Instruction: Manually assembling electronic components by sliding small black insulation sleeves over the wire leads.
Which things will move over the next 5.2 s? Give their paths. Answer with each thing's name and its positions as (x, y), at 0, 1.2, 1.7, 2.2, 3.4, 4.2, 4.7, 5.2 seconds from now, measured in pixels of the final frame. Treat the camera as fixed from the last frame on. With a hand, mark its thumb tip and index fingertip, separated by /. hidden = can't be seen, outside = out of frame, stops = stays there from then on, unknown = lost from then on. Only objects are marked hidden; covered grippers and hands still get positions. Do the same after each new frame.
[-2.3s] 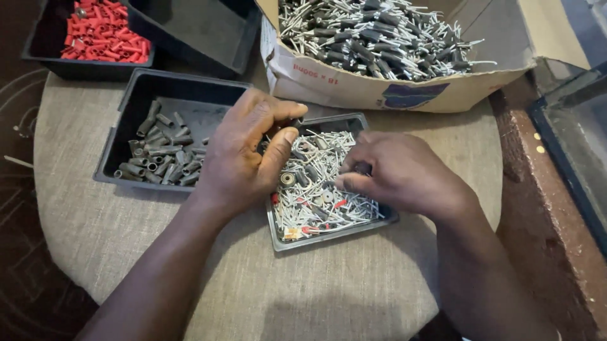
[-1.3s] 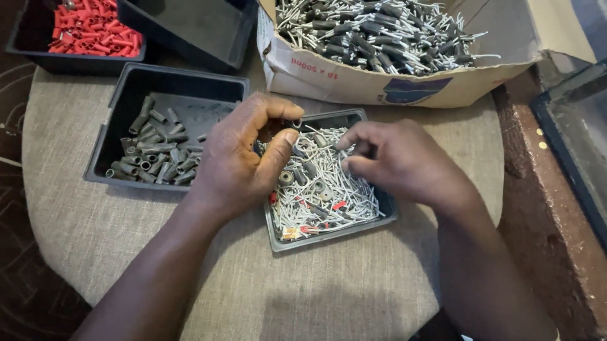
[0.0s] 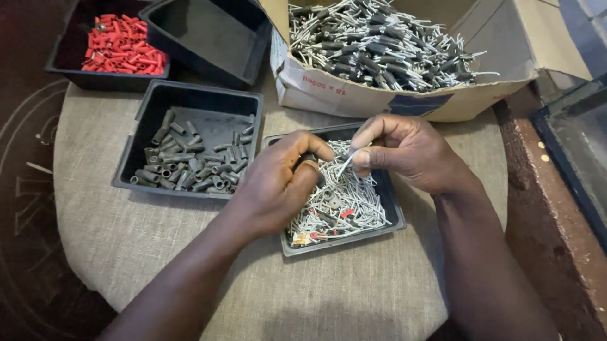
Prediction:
small bunch of white wire leads: (347, 162) (329, 137) (328, 140) (328, 139) (332, 158) (332, 155) (333, 155) (360, 132)
left hand: (315, 165)/(331, 162) (317, 151)/(316, 143) (310, 151)/(317, 147) (310, 148)/(319, 144) (326, 166)/(331, 152) (326, 163)/(330, 172) (325, 164)/(333, 163) (327, 188)/(325, 202)
right hand: (356, 160)/(356, 150) (363, 173)/(364, 174) (354, 186)/(363, 186) (350, 176)/(357, 175) (333, 168)/(332, 150) (339, 158)/(336, 158) (335, 163)/(333, 152) (365, 139)/(362, 129)

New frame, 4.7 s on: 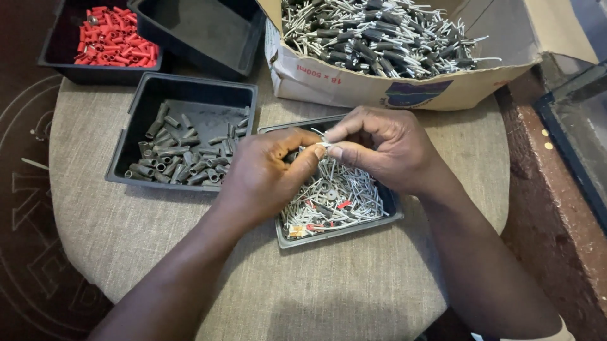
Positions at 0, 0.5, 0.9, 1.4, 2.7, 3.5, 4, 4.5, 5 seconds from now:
black insulation sleeve: hidden hidden hidden (291, 156) hidden (306, 146) (311, 140) (317, 141) (312, 139)
small bunch of white wire leads: (327, 145) (355, 121) (350, 130) (349, 127) (322, 137) (319, 146) (328, 144) (342, 139) (338, 143)
left hand: (319, 154)/(328, 153) (323, 179)/(321, 193) (323, 181)/(315, 198) (319, 154)/(329, 146) (294, 145)/(324, 105) (321, 153)/(334, 120) (312, 148)/(330, 121) (317, 151)/(332, 121) (311, 146)/(325, 118)
right hand: (329, 152)/(327, 141) (361, 127)/(357, 117) (353, 136)/(345, 123) (356, 127)/(346, 123) (330, 141)/(317, 129) (328, 150)/(316, 137) (336, 149)/(323, 137) (339, 142)/(327, 131) (333, 145)/(321, 136)

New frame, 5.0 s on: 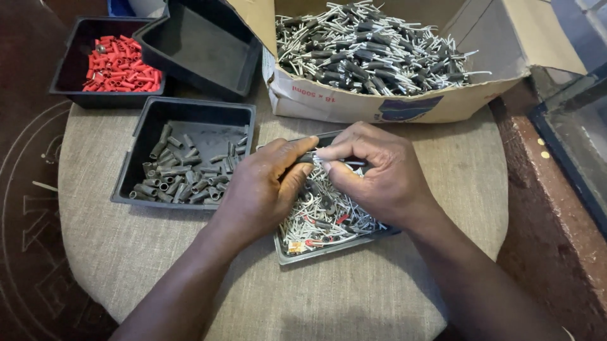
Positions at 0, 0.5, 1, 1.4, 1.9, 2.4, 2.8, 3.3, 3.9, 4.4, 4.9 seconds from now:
black insulation sleeve: (307, 157) (313, 165) (316, 166) (320, 164) (319, 160) (303, 158) (311, 164) (311, 165) (300, 156) stops
small bunch of white wire leads: (332, 161) (333, 159) (337, 160) (330, 161) (337, 154) (321, 156) (331, 158) (325, 163) (319, 152) stops
left hand: (307, 164)/(320, 137) (308, 174)/(326, 146) (311, 171)/(326, 146) (316, 174)/(331, 144) (311, 170)/(323, 143) (304, 170)/(310, 152) (312, 174)/(315, 159) (316, 175)/(319, 158) (303, 163)/(305, 148) stops
right hand: (327, 163)/(315, 154) (333, 163)/(321, 156) (334, 168)/(325, 163) (335, 161)/(325, 152) (327, 163)/(322, 149) (330, 162)/(319, 151) (324, 174)/(317, 140) (330, 161)/(322, 154) (353, 156)/(347, 152) (335, 206)/(337, 204) (348, 169)/(350, 170)

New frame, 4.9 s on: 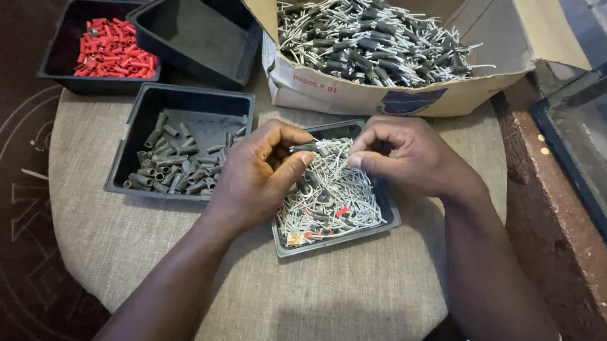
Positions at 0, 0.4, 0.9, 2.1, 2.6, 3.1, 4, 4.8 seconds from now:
black insulation sleeve: (304, 148) (313, 156) (314, 158) hidden hidden hidden hidden hidden
small bunch of white wire leads: (322, 146) (330, 156) (327, 158) hidden hidden hidden hidden hidden
black insulation sleeve: hidden hidden hidden hidden hidden (254, 142) (244, 117) (260, 123)
left hand: (306, 156)/(309, 140) (318, 162)/(323, 144) (320, 165)/(322, 144) (221, 148)/(220, 144) (226, 135)/(238, 113) (255, 136)/(255, 125) (254, 120)/(260, 104) (265, 129)/(268, 105)
right hand: (351, 160)/(353, 161) (331, 161)/(326, 152) (329, 162)/(325, 153) (328, 137)/(322, 129) (336, 134)/(330, 126) (353, 138)/(344, 129) (348, 145)/(338, 144) (358, 171)/(356, 168)

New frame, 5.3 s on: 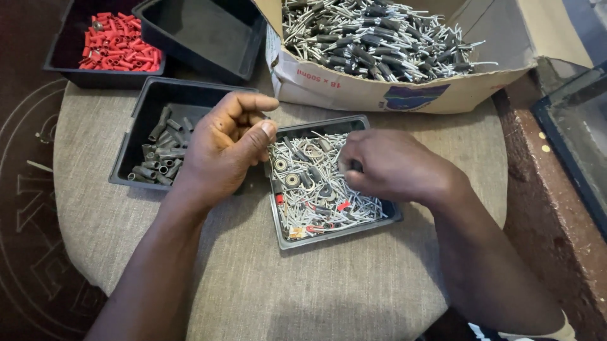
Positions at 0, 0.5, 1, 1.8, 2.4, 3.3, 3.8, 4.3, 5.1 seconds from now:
right hand: (344, 175)/(346, 176) (357, 176)/(356, 176) (347, 160)/(352, 163) (331, 195)/(335, 204) (365, 189)/(358, 191) (352, 191)/(358, 196) (350, 199)/(340, 194) (340, 193)/(335, 192) (340, 199)/(324, 193)

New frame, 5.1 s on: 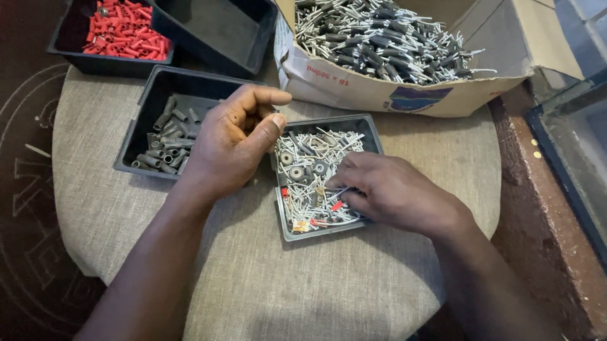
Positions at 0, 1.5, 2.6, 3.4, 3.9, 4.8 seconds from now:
black insulation sleeve: (275, 112) (320, 156) (317, 146) (322, 156) (322, 159) (328, 162)
small bunch of white wire leads: hidden (329, 157) (335, 143) (333, 154) (333, 156) (336, 163)
left hand: (282, 120)/(290, 102) (324, 161)/(325, 152) (319, 153)/(322, 131) (322, 164)/(328, 144) (324, 164)/(337, 140) (324, 169)/(344, 140)
right hand: (343, 195)/(328, 188) (336, 161)/(327, 151) (346, 150)/(339, 138) (346, 157)/(336, 157) (345, 163)/(336, 160) (342, 167)/(329, 158)

